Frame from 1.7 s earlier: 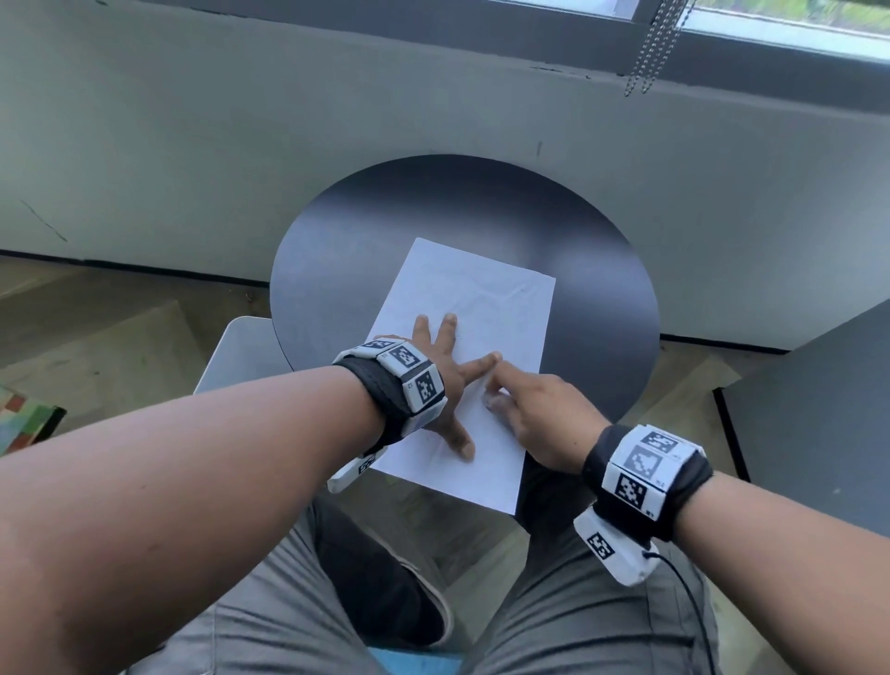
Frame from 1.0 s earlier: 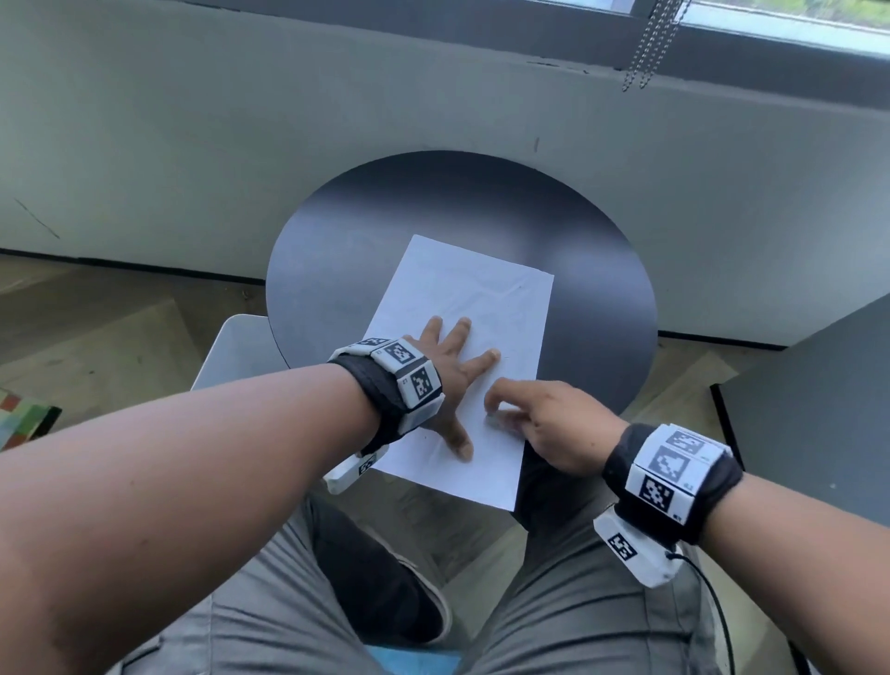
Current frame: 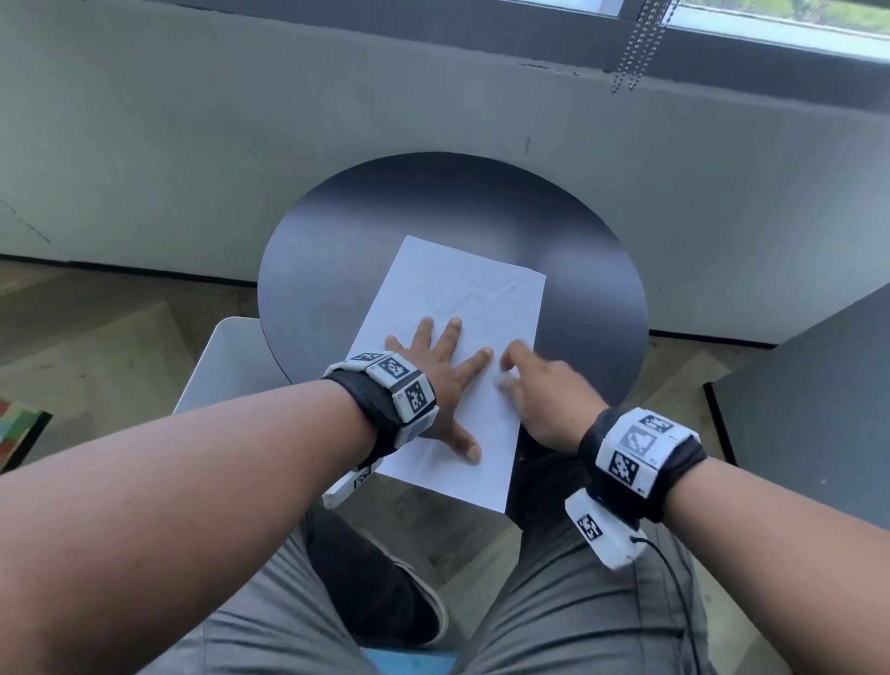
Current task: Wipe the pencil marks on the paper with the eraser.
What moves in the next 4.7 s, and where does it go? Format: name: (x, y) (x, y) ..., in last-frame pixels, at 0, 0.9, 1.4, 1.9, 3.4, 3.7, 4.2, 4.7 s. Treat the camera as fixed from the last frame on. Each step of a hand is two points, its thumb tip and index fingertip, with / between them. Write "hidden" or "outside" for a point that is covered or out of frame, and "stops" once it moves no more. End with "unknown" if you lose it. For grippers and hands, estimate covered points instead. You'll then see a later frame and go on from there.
white sheet of paper: (442, 365) (435, 386) (432, 389) (430, 393) (435, 386) (438, 387) (442, 393) (444, 393)
small white eraser: (502, 380) (487, 395) (497, 355) hidden (430, 417) (528, 317) (580, 303) (506, 338)
left hand: (481, 459)/(488, 344) (485, 435)/(481, 328) (483, 437)/(479, 329) (484, 438)/(477, 330) (371, 382)/(374, 331) (377, 380)/(378, 329) (395, 384)/(383, 343) (491, 419)/(485, 319)
right hand: (500, 378)/(505, 377) (490, 397)/(501, 392) (500, 352)/(516, 352) (471, 401)/(476, 390) (423, 427)/(432, 420) (521, 327)/(529, 326) (575, 298)/(581, 311) (504, 335)/(510, 332)

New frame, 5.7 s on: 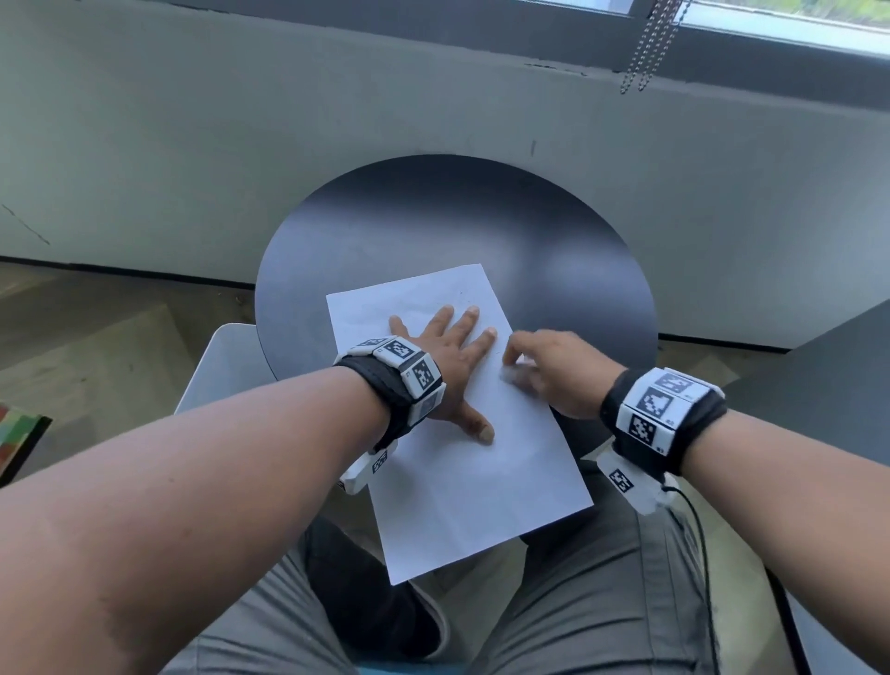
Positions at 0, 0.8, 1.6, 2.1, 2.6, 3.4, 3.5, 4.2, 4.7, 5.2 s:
white sheet of paper: (445, 409) (462, 419) (454, 416) (454, 415) (454, 417) (456, 405) (457, 406) (457, 401) (464, 393) (462, 394)
small white eraser: (509, 372) (498, 358) (488, 354) (482, 352) (434, 401) (464, 364) (460, 369) (431, 409) (424, 391) (432, 366)
left hand: (495, 439)/(489, 327) (457, 448)/(461, 335) (453, 451)/(464, 333) (453, 450)/(463, 333) (453, 451)/(461, 332) (436, 452)/(440, 333) (436, 453)/(440, 334) (438, 452)/(442, 331) (428, 446)/(416, 331) (426, 450)/(415, 332)
right hand: (503, 374)/(508, 370) (496, 353)/(506, 352) (462, 421)/(463, 413) (486, 352)/(498, 350) (440, 406)/(445, 399) (463, 360)/(472, 355) (436, 393)/(441, 383) (437, 408)/(439, 403) (423, 384)/(433, 378) (432, 368)/(438, 363)

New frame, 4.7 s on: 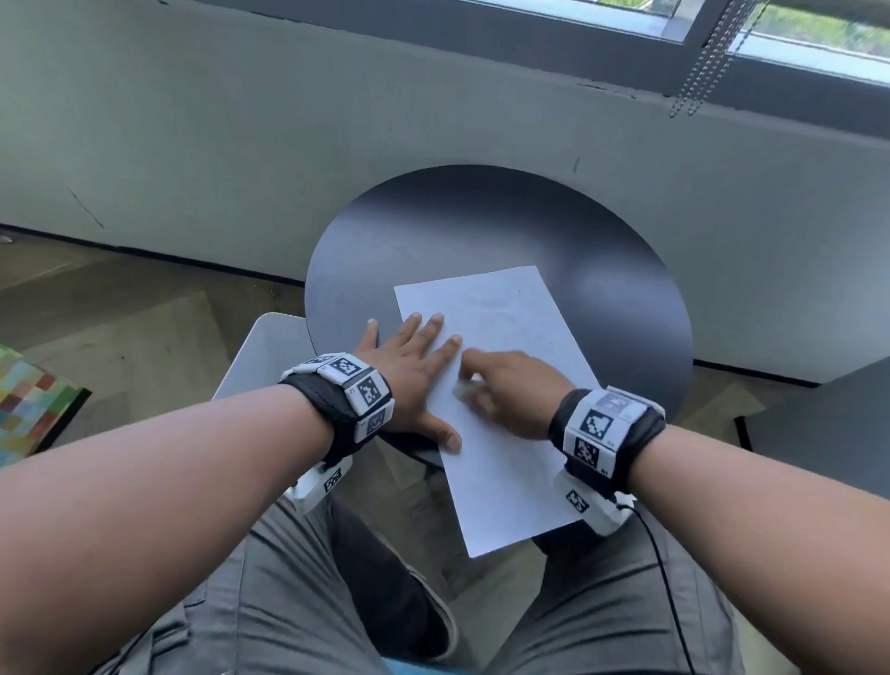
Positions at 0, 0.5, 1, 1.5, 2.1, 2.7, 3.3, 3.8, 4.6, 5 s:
white sheet of paper: (501, 395) (499, 396) (500, 395) (501, 394) (501, 395) (510, 413) (512, 424) stops
small white eraser: (463, 390) (472, 366) (459, 409) (478, 384) (498, 355) (519, 321) (435, 391) (463, 349) (447, 387) (457, 415)
left hand: (464, 443)/(456, 332) (461, 447)/(455, 333) (465, 446)/(455, 333) (464, 450)/(455, 333) (463, 449)/(455, 333) (449, 429)/(430, 332) (453, 429)/(434, 337) (454, 430)/(439, 335) (457, 434)/(444, 337) (458, 435)/(449, 338)
right hand: (463, 383)/(471, 378) (473, 368)/(478, 364) (469, 406)/(470, 400) (484, 368)/(492, 366) (503, 354)/(515, 353) (514, 323)/(524, 327) (436, 386)/(436, 380) (456, 343)/(463, 340) (451, 383)/(449, 380) (463, 410)/(459, 407)

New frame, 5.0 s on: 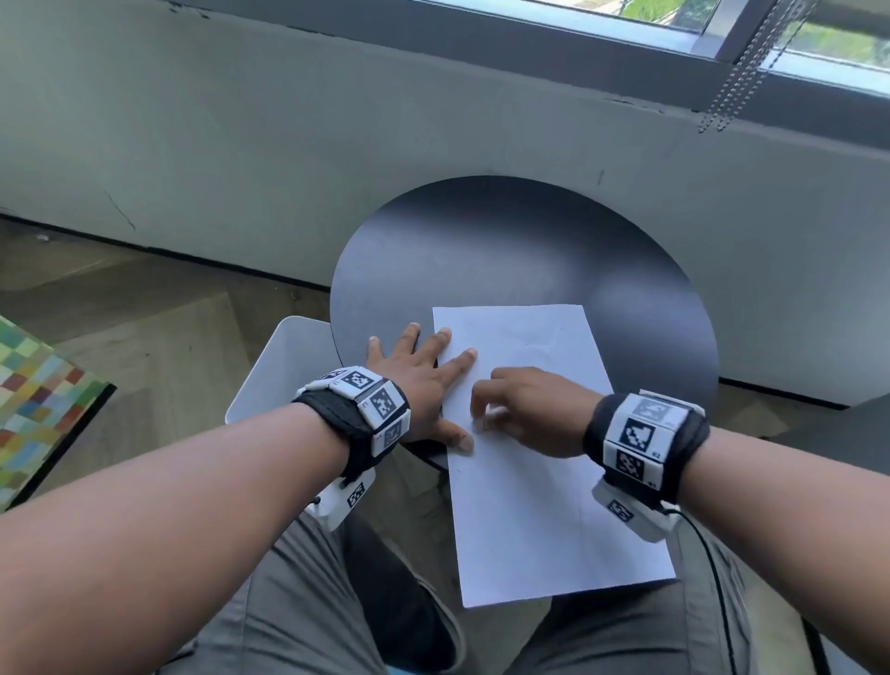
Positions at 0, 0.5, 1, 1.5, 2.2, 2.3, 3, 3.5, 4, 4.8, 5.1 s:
small white eraser: (478, 425) (504, 368) (509, 364) (513, 361) (535, 374) (534, 375) (529, 384) (501, 430) hidden hidden hidden
left hand: (478, 445)/(471, 347) (479, 447)/(478, 348) (478, 451)/(484, 354) (481, 452)/(489, 350) (481, 452)/(503, 357) (481, 452)/(501, 355) (499, 460)/(504, 355) (499, 462)/(500, 353) (497, 464)/(504, 352) stops
right hand: (485, 420)/(480, 416) (502, 362)/(509, 361) (489, 387)/(491, 375) (519, 353)/(530, 353) (540, 370)/(547, 371) (511, 395)/(514, 387) (528, 379)/(537, 378) (503, 430)/(512, 418) (512, 416)/(519, 403) (525, 379)/(535, 373) (521, 388)/(528, 377)

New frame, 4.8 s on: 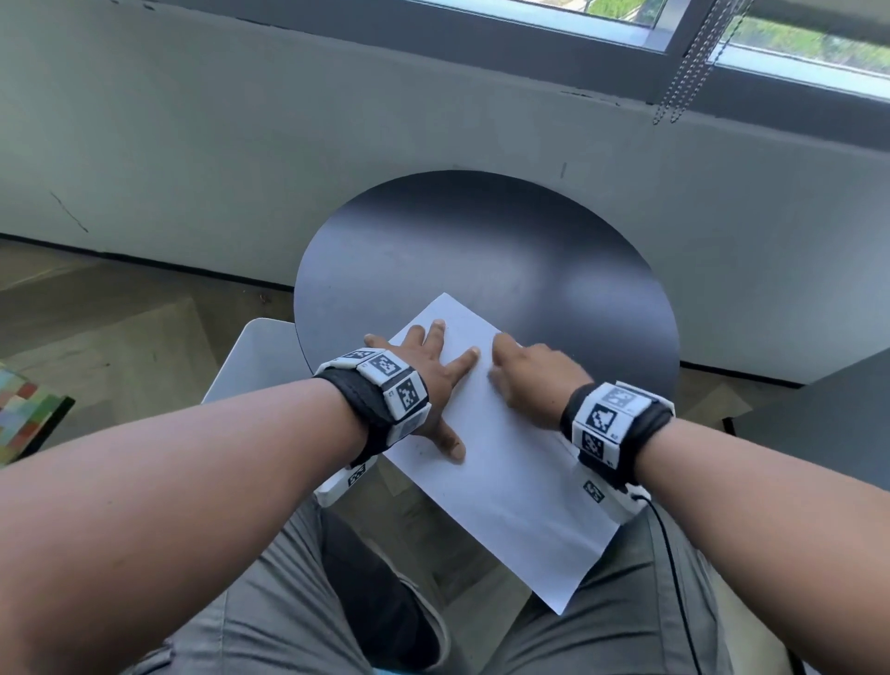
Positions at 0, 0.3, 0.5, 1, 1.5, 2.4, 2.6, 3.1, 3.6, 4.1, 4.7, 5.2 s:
white sheet of paper: (502, 436) (502, 435) (501, 435) (502, 434) (506, 432) (525, 420) (524, 420) (525, 418) (526, 419) (526, 416) (525, 410) (522, 376)
small white eraser: hidden hidden hidden hidden (487, 377) (496, 361) (452, 406) (490, 361) (471, 413) (506, 367) (484, 422) (494, 398)
left hand: (467, 458)/(475, 344) (467, 458)/(479, 344) (467, 456)/(479, 342) (469, 458)/(481, 343) (470, 454)/(464, 338) (460, 446)/(464, 337) (459, 445)/(464, 338) (460, 447)/(463, 337) (461, 449)/(478, 347) (460, 447)/(480, 345) (458, 436)/(480, 337) (470, 439)/(478, 354)
right hand: (493, 371)/(503, 364) (489, 380)/(497, 369) (477, 394)/(483, 373) (479, 410)/(488, 398) (484, 377)/(496, 374) (499, 355)/(509, 353) (455, 404)/(460, 392) (492, 357)/(501, 352) (477, 409)/(477, 405) (505, 367)/(514, 365) (492, 424)/(493, 418) (491, 396)/(504, 390)

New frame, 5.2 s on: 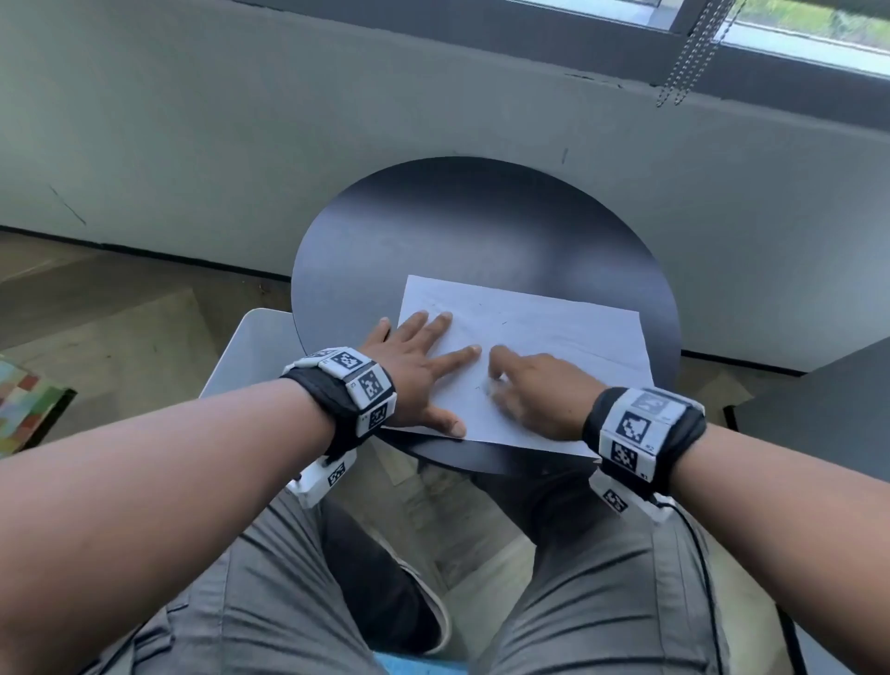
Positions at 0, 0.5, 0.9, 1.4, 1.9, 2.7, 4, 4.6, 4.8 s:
white sheet of paper: (521, 365) (522, 364) (522, 366) (522, 368) (542, 378) (554, 387) (554, 389) (554, 385) (553, 380)
small white eraser: (494, 387) (473, 406) (510, 379) (494, 436) (533, 391) (458, 382) (488, 381) (484, 395) (490, 367)
left hand: (469, 428)/(477, 342) (469, 432)/(477, 341) (470, 435)/(481, 341) (472, 435)/(480, 340) (445, 423)/(437, 337) (451, 433)/(448, 340) stops
right hand: (491, 385)/(503, 379) (473, 407)/(480, 400) (509, 380)/(521, 378) (498, 433)/(514, 432) (531, 387)/(544, 389) (459, 375)/(461, 370) (489, 379)/(493, 375) (484, 392)/(490, 387) (490, 363)/(497, 370)

